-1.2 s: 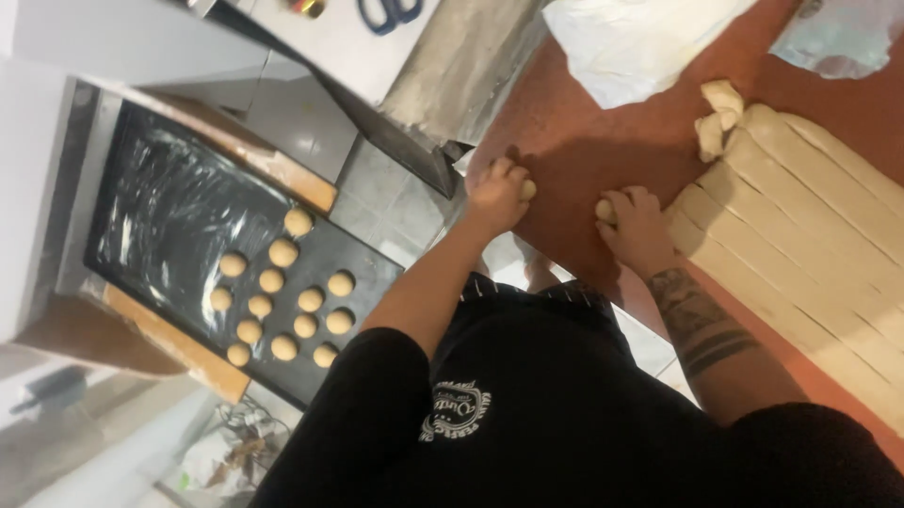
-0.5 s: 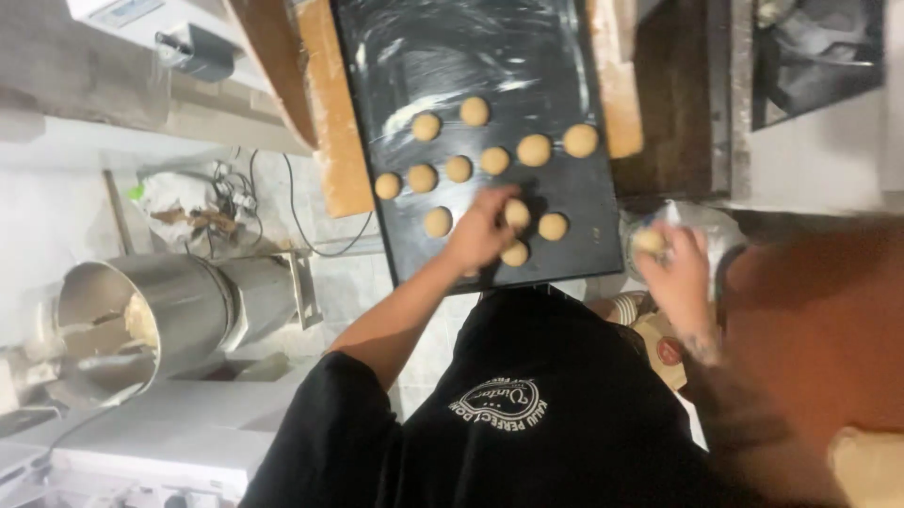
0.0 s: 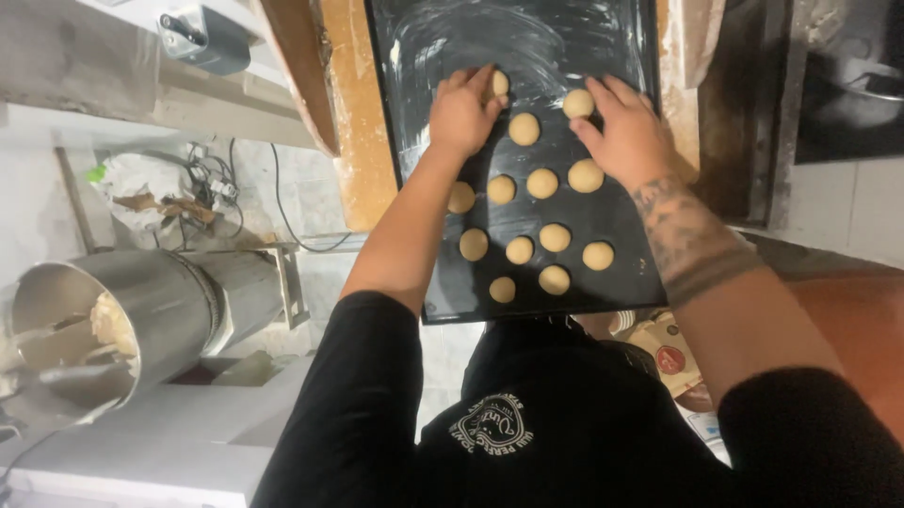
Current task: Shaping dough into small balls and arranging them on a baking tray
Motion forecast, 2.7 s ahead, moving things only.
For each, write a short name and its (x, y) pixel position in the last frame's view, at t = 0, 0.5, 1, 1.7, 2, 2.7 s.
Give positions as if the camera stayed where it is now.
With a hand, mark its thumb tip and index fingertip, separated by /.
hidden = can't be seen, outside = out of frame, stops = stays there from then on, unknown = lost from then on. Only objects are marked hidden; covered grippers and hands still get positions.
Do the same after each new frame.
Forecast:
small cut dough piece: outside outside outside (827, 383) (817, 341) hidden
small cut dough piece: outside outside outside (872, 429) (871, 424) hidden
left hand: (499, 97)/(486, 63) (631, 269)/(644, 261) (814, 384)/(820, 377) (872, 414)/(874, 396) (849, 358)/(884, 349) outside
right hand: (580, 124)/(595, 80) (781, 387)/(793, 381) outside outside/(889, 430) (895, 428)/(901, 447) outside

